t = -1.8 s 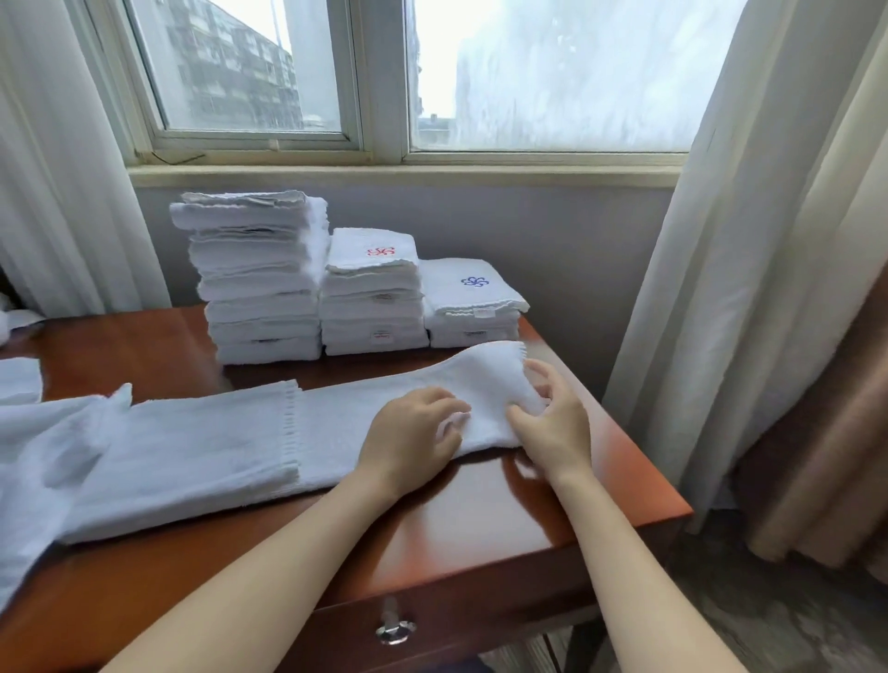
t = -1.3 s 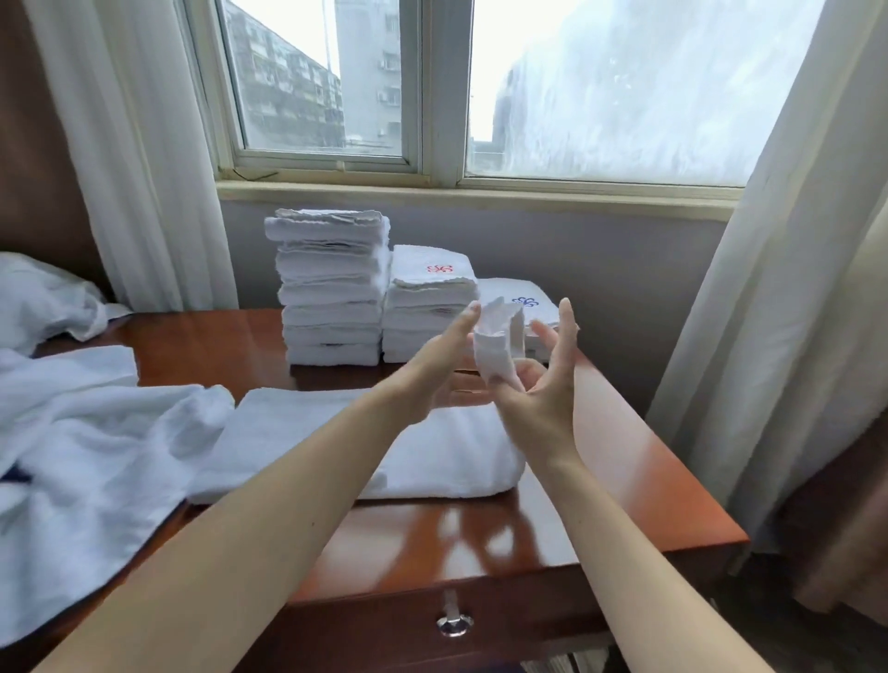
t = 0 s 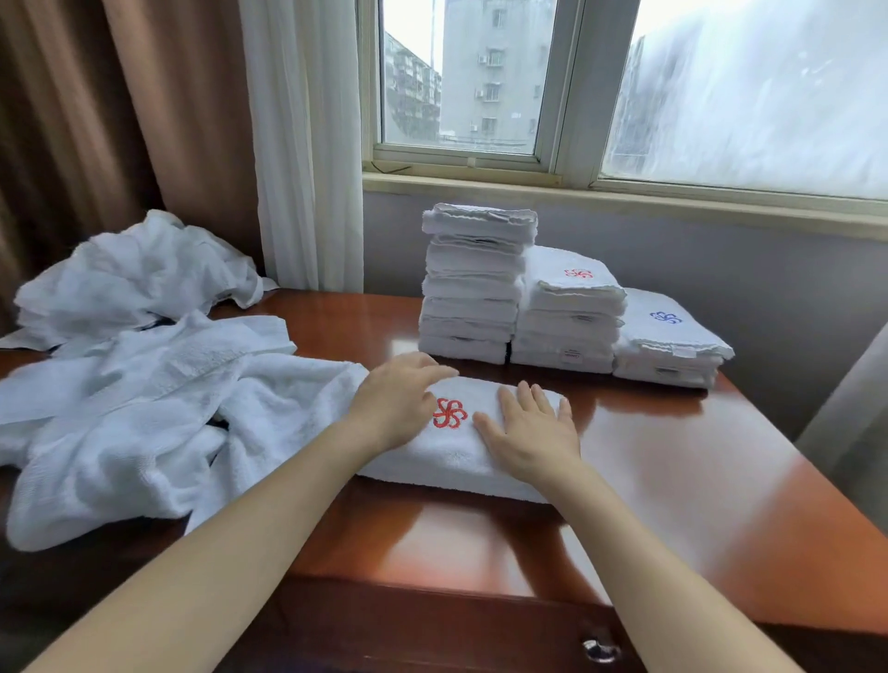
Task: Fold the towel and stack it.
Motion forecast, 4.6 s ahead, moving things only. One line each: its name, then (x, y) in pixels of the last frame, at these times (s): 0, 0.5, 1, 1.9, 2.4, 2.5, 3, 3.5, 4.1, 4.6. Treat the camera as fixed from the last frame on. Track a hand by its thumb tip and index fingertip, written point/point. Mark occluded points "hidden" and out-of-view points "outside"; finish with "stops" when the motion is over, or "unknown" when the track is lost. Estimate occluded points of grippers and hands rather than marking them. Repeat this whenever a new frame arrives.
white towel with red flower logo: (458, 437) (477, 434) (487, 443) (544, 490) (549, 503) (556, 508) (586, 414) (636, 243) (593, 235) (583, 255)
left hand: (426, 386)/(453, 358) (457, 404)/(457, 375) (476, 423)/(451, 386) (505, 526)/(491, 432) (503, 535)/(505, 438) (496, 530)/(507, 440) (504, 448)/(541, 340) (559, 263)/(601, 178) (556, 229)/(570, 207) (542, 244)/(538, 259)
right hand: (479, 411)/(502, 384) (492, 408)/(509, 376) (548, 425)/(541, 401) (593, 486)/(603, 420) (616, 539)/(593, 447) (630, 558)/(596, 451) (656, 480)/(654, 358) (700, 294)/(699, 193) (634, 257)/(626, 214) (618, 276)/(630, 265)

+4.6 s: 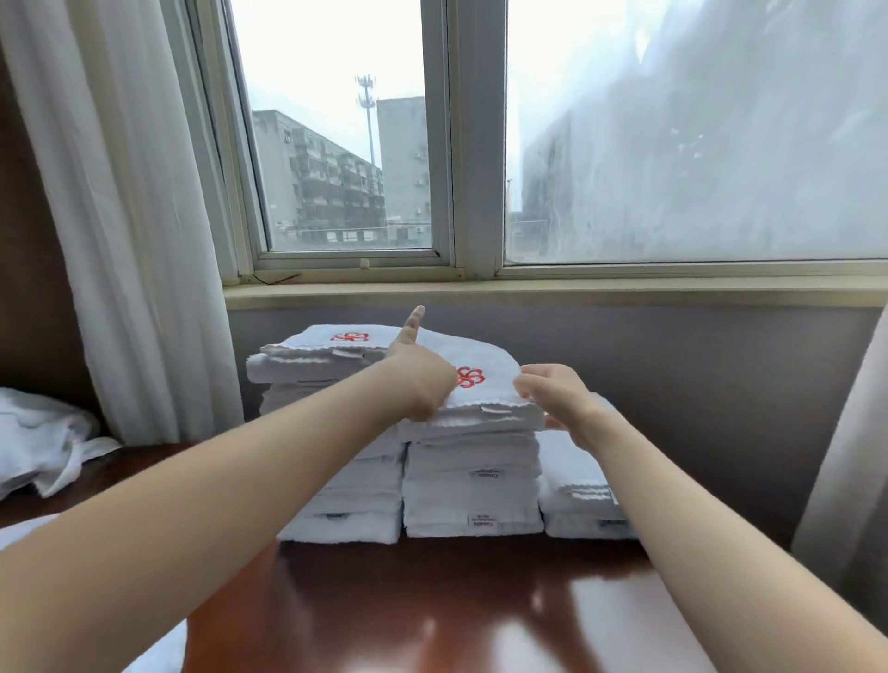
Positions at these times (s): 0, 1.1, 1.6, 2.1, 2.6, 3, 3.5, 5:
left hand: (419, 374)/(421, 391) outside outside outside outside outside/(30, 474) outside outside
right hand: (525, 401)/(534, 389) outside outside outside outside (104, 366)/outside outside outside

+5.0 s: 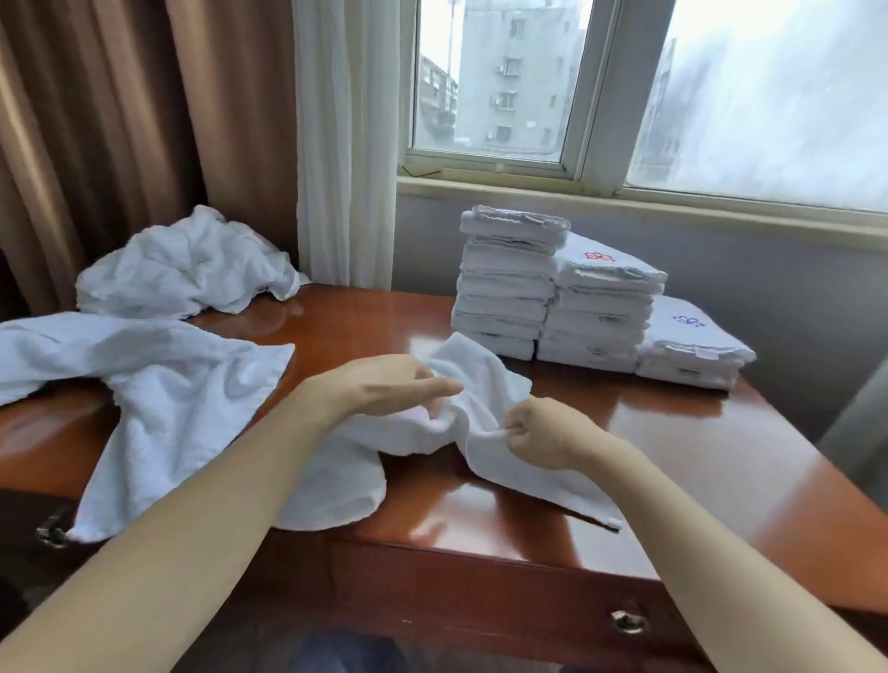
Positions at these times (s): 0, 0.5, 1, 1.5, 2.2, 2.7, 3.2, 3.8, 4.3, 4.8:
white towel with blue flower logo: (451, 423) (497, 467) (484, 485) (554, 461) (579, 481) (561, 477) (550, 496) (561, 482) (586, 432) (579, 384)
left hand: (457, 379)/(428, 416) (542, 384)/(529, 395) (518, 428)/(518, 374) (559, 378)/(534, 392) (602, 368)/(614, 367) (463, 386)/(463, 390) (467, 439)/(468, 434) (489, 343)/(485, 348) (546, 303)/(521, 332) (474, 224)/(451, 211)
right hand: (519, 437)/(523, 449) (597, 407)/(576, 394) (532, 428)/(541, 428) (697, 324)/(686, 317) (682, 399)/(669, 358) (499, 394)/(486, 378) (494, 418)/(491, 427) (511, 346)/(515, 354) (603, 277)/(582, 263) (620, 232)/(600, 215)

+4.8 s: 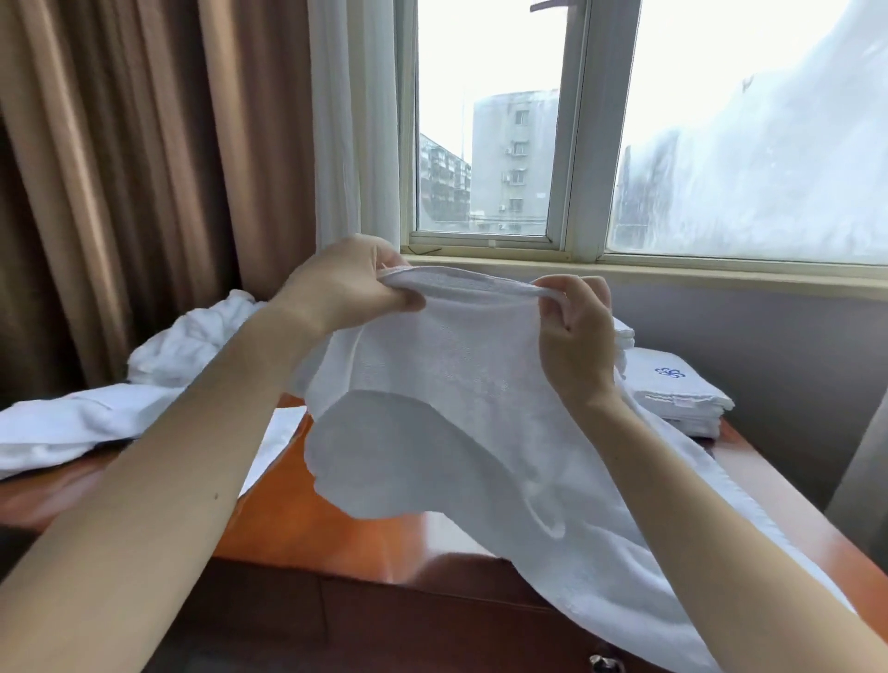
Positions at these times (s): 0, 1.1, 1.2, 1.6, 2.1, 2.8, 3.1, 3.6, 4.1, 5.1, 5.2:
white towel with blue flower logo: (513, 423) (466, 528) (473, 535) (494, 545) (498, 554) (559, 514) (540, 544) (518, 559) (510, 553) (550, 531) (547, 528)
left hand: (427, 300)/(410, 291) (332, 397)/(353, 406) (325, 423)/(345, 432) (462, 448)/(464, 452) (572, 497)/(574, 466) (565, 397)/(582, 393) (586, 451)/(605, 453) (598, 484)/(619, 495) (669, 522)/(668, 498) (660, 462)/(663, 452) (638, 453)/(647, 443)
right hand: (551, 299)/(532, 287) (466, 403)/(461, 403) (465, 431)/(461, 431) (521, 453)/(499, 457) (636, 476)/(597, 460) (721, 395)/(714, 389) (743, 447)/(729, 445) (799, 509)/(768, 499) (714, 535)/(714, 516) (707, 466)/(706, 445) (687, 451)/(684, 430)

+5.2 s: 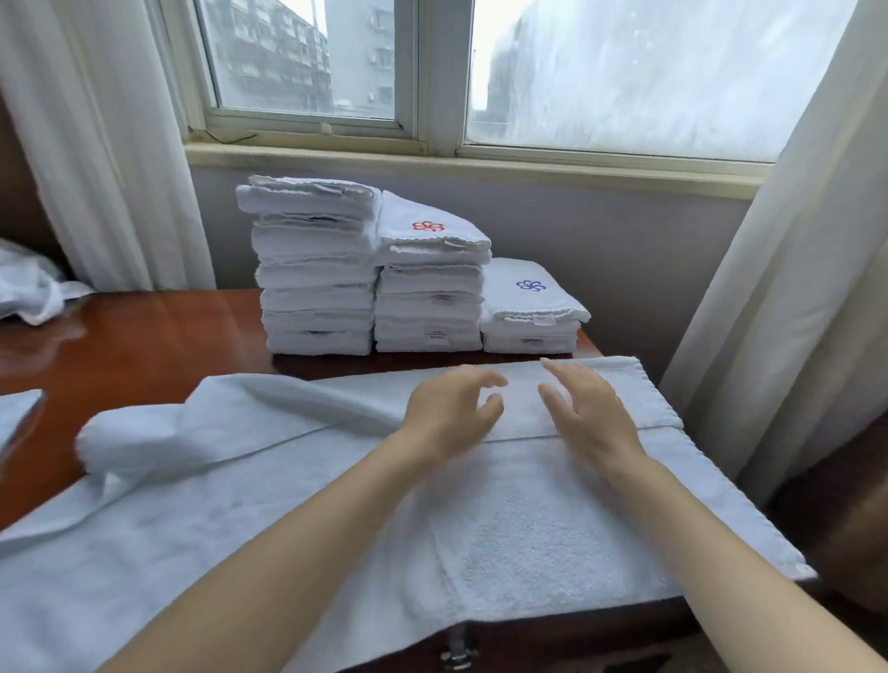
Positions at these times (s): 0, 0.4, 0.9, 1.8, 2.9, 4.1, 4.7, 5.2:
white towel with blue flower logo: (395, 500) (371, 517) (312, 520) (287, 487) (320, 511) (352, 516) (361, 488) (349, 501)
left hand: (494, 394)/(504, 379) (223, 405)/(243, 396) (98, 484)/(61, 480) (70, 407)/(56, 413) (122, 418)/(117, 378) (259, 426)/(269, 409) (285, 437)/(275, 401) (190, 533)/(210, 507)
right hand: (545, 382)/(542, 357) (303, 411)/(287, 380) (125, 477)/(118, 431) (57, 376)/(104, 388) (233, 461)/(206, 440) (339, 411)/(331, 389) (375, 424)/(385, 387) (321, 525)/(306, 491)

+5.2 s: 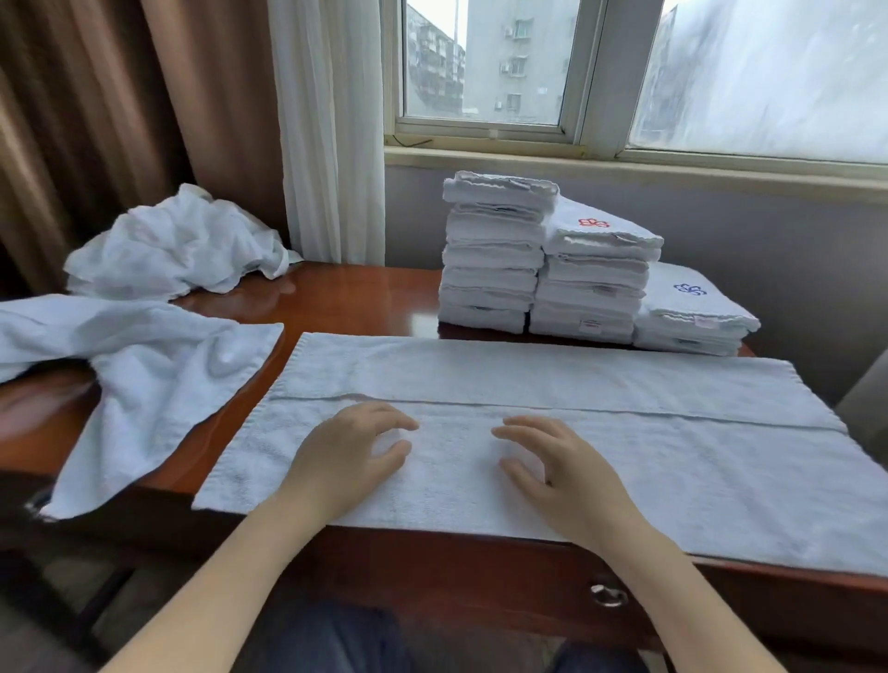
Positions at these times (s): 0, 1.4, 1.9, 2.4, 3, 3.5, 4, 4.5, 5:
white towel with blue flower logo: (527, 441) (503, 416) (497, 390) (495, 391) (493, 392) (508, 411) (498, 406) (524, 412) (524, 411)
left hand: (407, 437)/(419, 422) (350, 365)/(349, 366) (373, 338)/(374, 339) (397, 363)/(401, 365) (380, 354)/(361, 330) (471, 352)/(473, 328) (624, 397)/(649, 380) (663, 365)/(668, 362) (679, 420)/(676, 388)
right hand: (505, 454)/(490, 427) (526, 373)/(532, 378) (494, 340)/(508, 343) (494, 349)/(501, 351) (493, 349)/(500, 352) (509, 359)/(502, 352) (706, 437)/(685, 406) (833, 388)/(798, 349) (712, 414)/(727, 390)

